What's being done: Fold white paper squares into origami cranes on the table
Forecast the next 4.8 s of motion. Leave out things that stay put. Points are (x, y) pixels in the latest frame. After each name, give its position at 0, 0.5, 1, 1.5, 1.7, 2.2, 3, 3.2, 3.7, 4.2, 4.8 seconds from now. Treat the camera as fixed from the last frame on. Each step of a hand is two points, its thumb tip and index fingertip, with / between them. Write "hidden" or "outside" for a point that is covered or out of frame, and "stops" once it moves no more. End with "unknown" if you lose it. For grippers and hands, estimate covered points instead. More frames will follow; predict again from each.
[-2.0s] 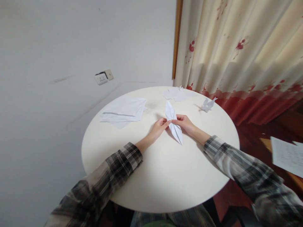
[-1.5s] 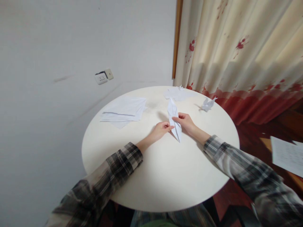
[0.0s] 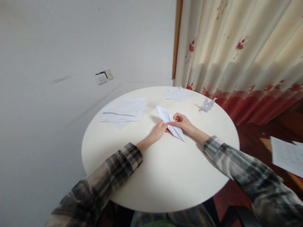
partly folded white origami paper: (170, 124) (170, 123) (170, 122) (169, 121) (169, 121) (168, 120) (168, 120) (169, 121) (170, 128) (171, 136) (170, 139)
left hand: (169, 123)/(170, 125) (169, 122)/(170, 123) (169, 122)/(171, 124) (169, 122)/(171, 122) (169, 122)/(171, 122) (168, 122)/(170, 122) (167, 120)/(169, 121) (167, 119)/(169, 121) (170, 122)/(171, 123) (177, 131)/(178, 127) (176, 133)/(178, 130)
right hand: (171, 124)/(176, 121) (171, 123)/(174, 119) (171, 123)/(174, 119) (172, 123)/(174, 121) (173, 124)/(174, 121) (172, 124)/(172, 122) (169, 124)/(168, 123) (171, 121)/(171, 122) (171, 121)/(176, 118) (169, 127)/(164, 127) (171, 121)/(164, 125)

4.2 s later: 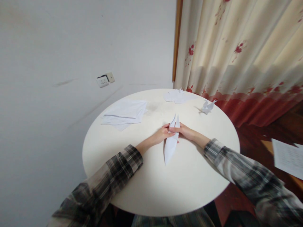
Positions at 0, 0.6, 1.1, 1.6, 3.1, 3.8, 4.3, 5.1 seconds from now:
left hand: (177, 134)/(179, 130) (177, 136)/(179, 133) (176, 137)/(177, 142) (177, 137)/(176, 142) (170, 123)/(166, 124) (169, 123)/(167, 124) (170, 124)/(168, 125) (171, 125)/(169, 126)
right hand: (170, 130)/(165, 130) (171, 124)/(165, 127) (175, 117)/(168, 125) (181, 112)/(170, 125) (171, 124)/(172, 124) (170, 124)/(171, 125) (170, 124)/(173, 125) (172, 121)/(173, 124)

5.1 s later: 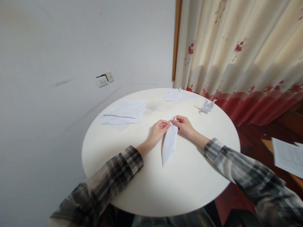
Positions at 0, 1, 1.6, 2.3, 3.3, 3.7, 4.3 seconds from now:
partly folded white origami paper: (169, 141) (165, 129) stops
left hand: (171, 125)/(169, 125) (164, 125)/(166, 125) (166, 125)/(165, 125) (167, 125)/(167, 126) (167, 124)/(167, 125) (164, 123)/(164, 122) (164, 123)/(165, 123)

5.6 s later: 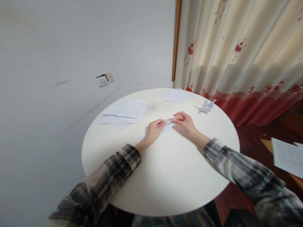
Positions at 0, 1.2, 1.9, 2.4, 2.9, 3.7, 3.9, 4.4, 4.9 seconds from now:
partly folded white origami paper: (166, 127) (166, 127) (166, 126) (166, 126) (165, 129) (171, 129) (171, 129) (172, 127) (173, 125)
left hand: (166, 123)/(167, 124) (166, 123)/(167, 124) (166, 123)/(167, 123) (165, 122)/(167, 122) (166, 122)/(167, 120) (172, 126)/(171, 129) (171, 125)/(171, 131) (172, 127)/(175, 132) (174, 128)/(176, 133)
right hand: (173, 121)/(175, 117) (172, 120)/(174, 116) (175, 116)/(173, 115) (174, 117)/(174, 122) (170, 123)/(173, 126) (171, 121)/(177, 124) (172, 120)/(178, 123) (171, 122)/(174, 125) (173, 119)/(175, 123)

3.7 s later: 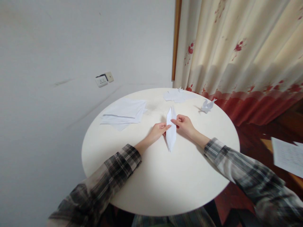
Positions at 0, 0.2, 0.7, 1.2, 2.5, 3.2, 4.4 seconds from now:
partly folded white origami paper: (171, 129) (171, 129) (172, 127) (173, 125) (175, 125) (173, 128) (168, 122)
left hand: (172, 126)/(171, 128) (171, 125)/(171, 130) (172, 127)/(175, 132) (174, 128)/(176, 133) (169, 125)/(168, 116) (170, 128)/(170, 125) (164, 123)/(165, 121)
right hand: (171, 121)/(177, 124) (172, 120)/(178, 123) (171, 121)/(174, 125) (173, 119)/(175, 123) (174, 118)/(174, 122) (172, 121)/(174, 127) (172, 123)/(171, 120)

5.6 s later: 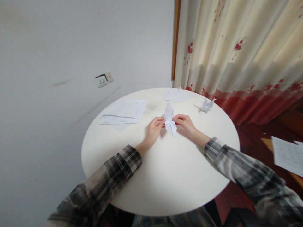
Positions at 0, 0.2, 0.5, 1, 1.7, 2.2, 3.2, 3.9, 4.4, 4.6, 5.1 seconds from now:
partly folded white origami paper: (169, 120) (169, 119) (168, 119) (169, 121) (169, 120) (167, 122) (170, 124) stops

